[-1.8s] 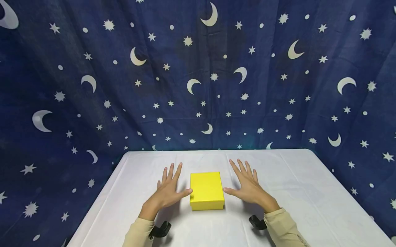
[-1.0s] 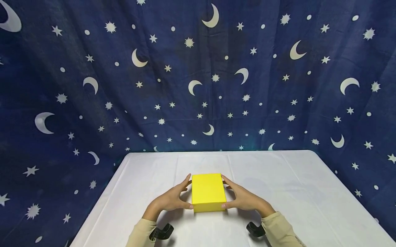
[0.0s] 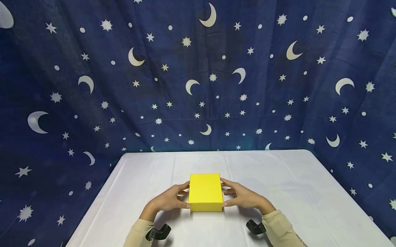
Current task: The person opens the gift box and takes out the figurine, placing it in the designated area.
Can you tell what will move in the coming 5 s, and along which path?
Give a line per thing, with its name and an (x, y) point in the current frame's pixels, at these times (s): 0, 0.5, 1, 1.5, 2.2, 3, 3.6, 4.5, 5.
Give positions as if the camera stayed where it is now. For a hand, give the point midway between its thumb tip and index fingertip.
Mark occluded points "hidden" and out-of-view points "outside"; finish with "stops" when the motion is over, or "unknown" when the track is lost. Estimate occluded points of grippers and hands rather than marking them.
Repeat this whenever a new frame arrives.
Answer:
yellow gift box lid: (205, 189) (206, 188) (207, 187) (209, 188) (211, 187) (210, 187) (210, 186) (211, 182) (213, 178)
right hand: (222, 191) (222, 190) (223, 190) (226, 189) (227, 189) (227, 188) (227, 188) (228, 182) (229, 176)

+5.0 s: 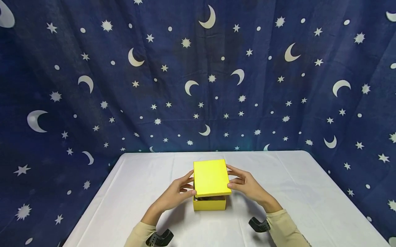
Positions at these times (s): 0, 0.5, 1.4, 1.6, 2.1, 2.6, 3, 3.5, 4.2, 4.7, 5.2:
yellow gift box lid: (211, 178) (209, 176) (208, 175) (208, 175) (213, 173) (208, 170) (207, 172) (207, 174) (206, 174) (205, 175) (201, 173)
left hand: (197, 181) (195, 178) (193, 176) (193, 176) (196, 177) (191, 171) (190, 173) (192, 175) (191, 176) (189, 177) (185, 175)
right hand: (228, 176) (226, 173) (226, 175) (225, 176) (227, 174) (228, 168) (227, 170) (226, 171) (224, 173) (222, 174) (219, 172)

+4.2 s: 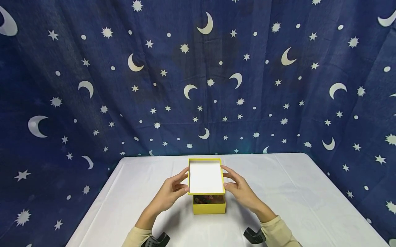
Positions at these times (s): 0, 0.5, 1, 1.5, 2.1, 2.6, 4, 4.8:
yellow gift box lid: (205, 177) (204, 177) (200, 175) (190, 180) (177, 186) (167, 193) (155, 205) (158, 211)
left hand: (191, 179) (189, 180) (185, 178) (175, 184) (160, 191) (150, 196) (137, 209) (141, 215)
right hand: (223, 175) (222, 176) (218, 174) (208, 179) (196, 186) (186, 193) (171, 207) (173, 213)

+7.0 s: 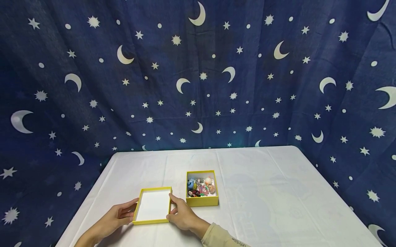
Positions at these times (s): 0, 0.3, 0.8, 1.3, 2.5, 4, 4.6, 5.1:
left hand: (137, 211) (137, 211) (134, 200) (137, 190) (182, 169) (192, 186) stops
right hand: (168, 207) (168, 207) (166, 204) (167, 197) (207, 167) (209, 179) (209, 187) (205, 189)

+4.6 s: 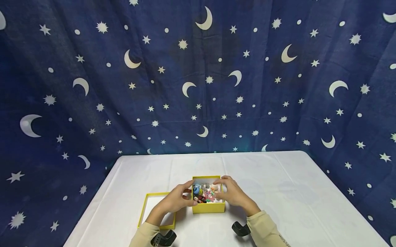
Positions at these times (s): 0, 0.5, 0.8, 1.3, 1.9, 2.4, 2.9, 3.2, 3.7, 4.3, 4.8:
pink and green figurine: (209, 195) (209, 195) (209, 195) (208, 195) (209, 197) (209, 199) (209, 199) (209, 198) (212, 192) (215, 179) (217, 171)
right hand: (215, 192) (211, 195) (211, 194) (211, 197) (213, 200) (212, 201) (212, 202) (213, 200) (215, 193) (219, 180) (220, 172)

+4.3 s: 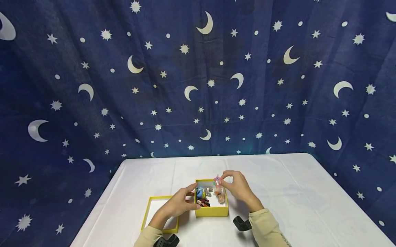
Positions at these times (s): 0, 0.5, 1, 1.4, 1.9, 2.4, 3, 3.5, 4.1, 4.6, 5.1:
pink and green figurine: (217, 182) (219, 174) (222, 171) (224, 170) (226, 170) (228, 170) (233, 170) (235, 174) (235, 180) (234, 184) (236, 186)
right hand: (221, 183) (223, 175) (224, 170) (225, 170) (228, 169) (228, 168) (232, 169) (235, 172) (236, 179) (236, 184) (235, 187)

